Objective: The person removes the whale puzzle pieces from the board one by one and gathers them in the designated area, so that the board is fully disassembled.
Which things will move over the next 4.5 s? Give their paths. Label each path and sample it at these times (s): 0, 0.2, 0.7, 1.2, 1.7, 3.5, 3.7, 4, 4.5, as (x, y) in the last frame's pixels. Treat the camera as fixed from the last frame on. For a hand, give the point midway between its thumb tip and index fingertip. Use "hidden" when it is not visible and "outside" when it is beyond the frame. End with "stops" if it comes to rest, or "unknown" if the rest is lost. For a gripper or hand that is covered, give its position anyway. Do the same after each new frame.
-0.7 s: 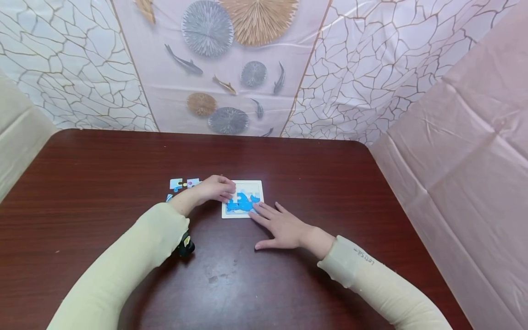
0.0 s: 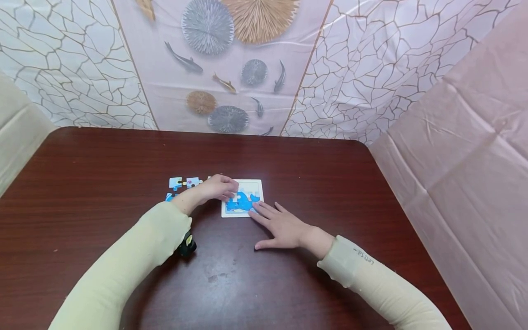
blue whale puzzle piece with white tab: (243, 197) (243, 197) (243, 196) (243, 196) (243, 195) (195, 196) stops
left hand: (244, 187) (246, 186) (248, 188) (248, 188) (248, 187) (201, 187) stops

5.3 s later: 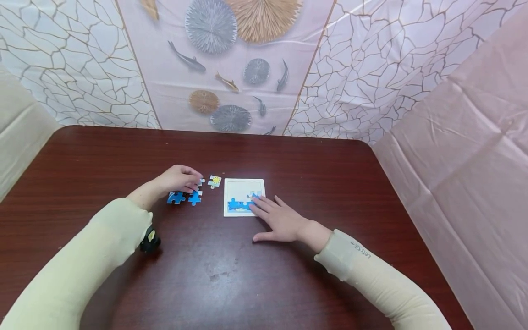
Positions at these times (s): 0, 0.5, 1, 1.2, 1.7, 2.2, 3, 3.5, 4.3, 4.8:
white and blue whale tail puzzle piece: (256, 194) (256, 194) (256, 194) (256, 194) (256, 194) (256, 194) (256, 196) (256, 195) (236, 186) (220, 187)
left hand: (209, 178) (237, 182) (249, 187) (251, 188) (255, 189) (255, 189) (256, 190) (258, 191) (238, 181) (223, 181)

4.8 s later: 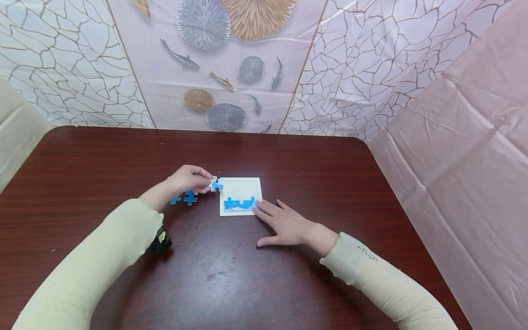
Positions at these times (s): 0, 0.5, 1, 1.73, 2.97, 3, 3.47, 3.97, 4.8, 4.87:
white and blue whale tail puzzle piece: (215, 186) (209, 191) (209, 195) stops
left hand: (218, 181) (211, 187) (211, 190) (221, 183) (238, 191) (238, 191) (239, 195) (237, 199) (231, 194) (229, 193)

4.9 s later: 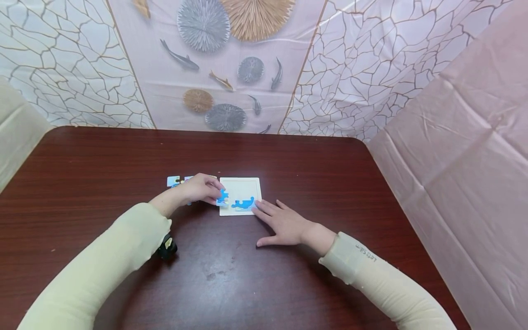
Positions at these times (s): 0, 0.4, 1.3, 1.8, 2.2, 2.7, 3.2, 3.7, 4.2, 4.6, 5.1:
blue whale head corner puzzle piece: (223, 199) (207, 198) (182, 204) (167, 210) (165, 213) stops
left hand: (229, 193) (215, 193) (190, 198) (177, 204) (174, 206) (179, 195) (214, 189) (239, 199) stops

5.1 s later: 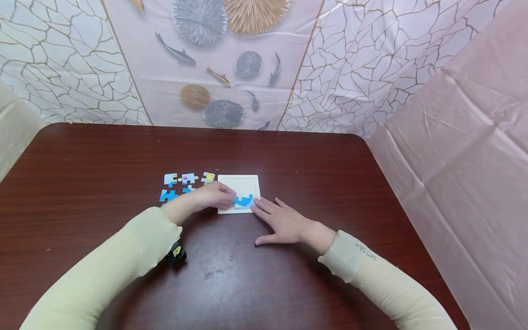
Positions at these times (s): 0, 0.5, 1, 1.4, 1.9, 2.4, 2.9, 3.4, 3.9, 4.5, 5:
blue whale belly edge puzzle piece: (240, 203) (242, 203) (240, 202) (234, 198) (220, 196) (205, 198) (193, 202) (187, 208) (186, 210) stops
left hand: (241, 198) (244, 199) (243, 197) (237, 194) (222, 191) (210, 194) (197, 198) (191, 202) (190, 204) (191, 202) (218, 193)

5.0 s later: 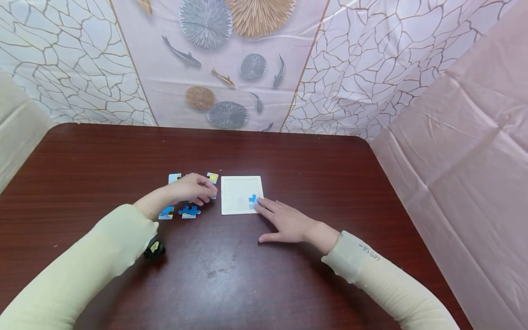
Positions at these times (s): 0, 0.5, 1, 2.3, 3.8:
light blue corner puzzle piece: (253, 202) (253, 202) (255, 202) (247, 195) (211, 199)
left hand: (222, 193) (250, 194) (256, 194) (251, 189) (216, 193)

